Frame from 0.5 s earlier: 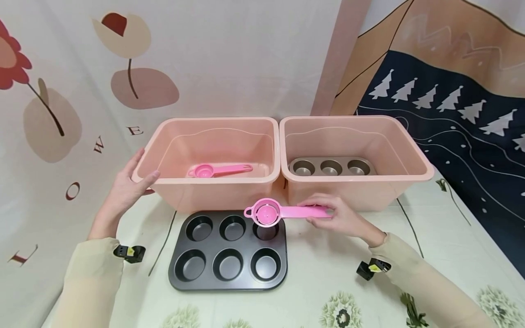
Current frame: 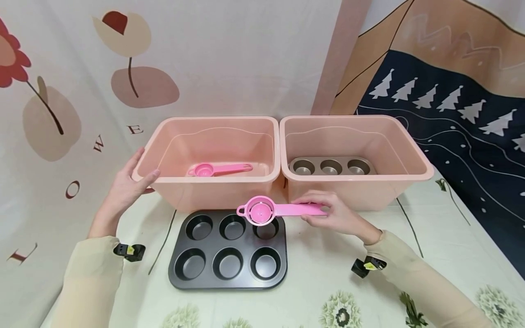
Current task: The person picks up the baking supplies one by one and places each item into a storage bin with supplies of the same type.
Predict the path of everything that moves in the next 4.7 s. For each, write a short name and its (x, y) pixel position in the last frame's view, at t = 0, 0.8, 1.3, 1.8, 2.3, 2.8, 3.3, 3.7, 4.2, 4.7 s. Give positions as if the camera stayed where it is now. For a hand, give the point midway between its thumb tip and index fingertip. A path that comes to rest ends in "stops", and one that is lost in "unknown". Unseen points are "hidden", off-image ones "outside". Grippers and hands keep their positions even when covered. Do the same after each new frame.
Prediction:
pink egg separator: (283, 210) (279, 207) (277, 200) (272, 194) (257, 182) (250, 166) (247, 160) (244, 157) (240, 151) (239, 153)
right hand: (290, 212) (287, 209) (286, 203) (282, 196) (269, 185) (262, 168) (257, 161) (251, 157) (246, 152) (244, 152)

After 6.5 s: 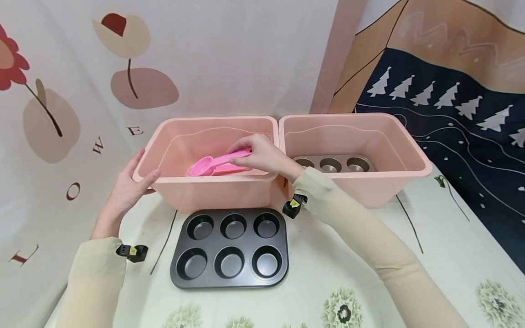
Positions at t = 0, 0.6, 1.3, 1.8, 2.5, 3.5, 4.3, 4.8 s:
pink egg separator: (220, 160) (219, 158) (225, 167) (228, 169) hidden hidden hidden hidden
left hand: (142, 160) (142, 160) (142, 160) (141, 160) (141, 160) (141, 161) (137, 166) (136, 177)
right hand: (222, 158) (219, 153) (221, 164) (222, 168) (223, 172) (241, 166) (288, 162) (319, 155)

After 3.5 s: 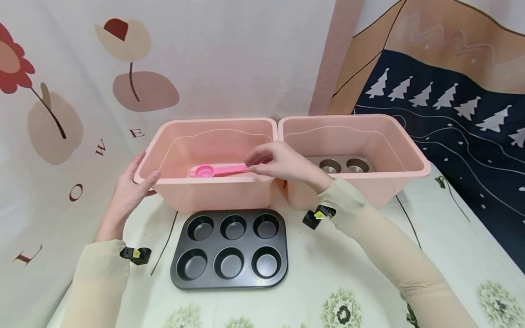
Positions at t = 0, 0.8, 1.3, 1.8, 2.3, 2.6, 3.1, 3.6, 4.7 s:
left hand: (142, 162) (138, 167) (137, 179) (144, 192) (152, 208) (158, 215) (169, 225) (177, 234) (179, 236)
right hand: (240, 167) (286, 163) (318, 156) (351, 153) (378, 152) (391, 151) (402, 151) (401, 151) unknown

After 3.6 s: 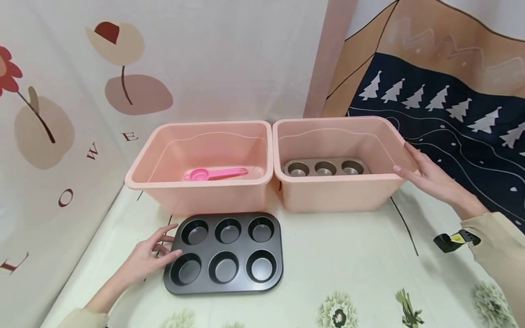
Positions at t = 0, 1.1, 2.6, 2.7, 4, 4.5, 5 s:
black six-cup muffin tray: (226, 251) (226, 251) (237, 251) (239, 252) (277, 252) (294, 257) (309, 253)
left hand: (171, 239) (172, 241) (182, 234) (184, 234) (224, 227) (239, 229) (253, 224)

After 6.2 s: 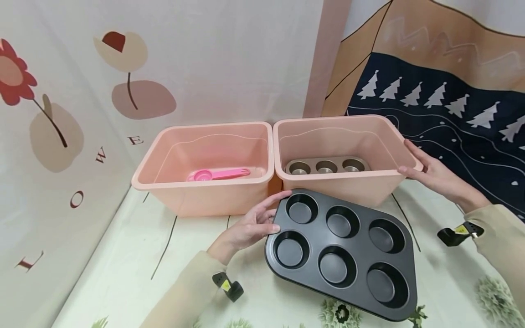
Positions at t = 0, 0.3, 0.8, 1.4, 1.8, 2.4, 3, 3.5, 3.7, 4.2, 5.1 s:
black six-cup muffin tray: (340, 245) (345, 248) (348, 248) (354, 228) (352, 210) (347, 185) (347, 169) (346, 157) (347, 151) (346, 141) (346, 143)
left hand: (279, 210) (284, 210) (286, 208) (286, 190) (282, 181) (276, 167) (275, 157) (276, 146) (277, 142) (281, 131) (290, 128)

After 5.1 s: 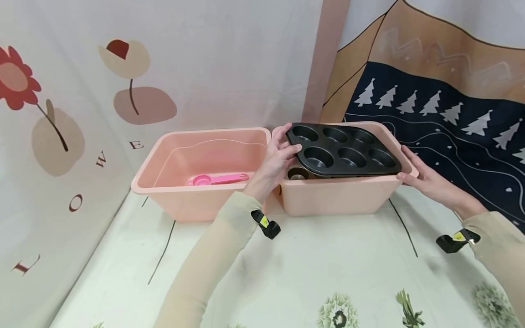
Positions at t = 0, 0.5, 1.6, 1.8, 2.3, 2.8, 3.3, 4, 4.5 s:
black six-cup muffin tray: (343, 149) (342, 153) (331, 162) (331, 164) (333, 167) (325, 175) stops
left hand: (289, 133) (293, 134) (297, 137) (298, 140) (300, 146) (294, 144) (284, 149) (261, 166) (239, 191)
right hand: (395, 158) (395, 159) (396, 159) (396, 159) (397, 159) (397, 159) (398, 160) (400, 164) (399, 179)

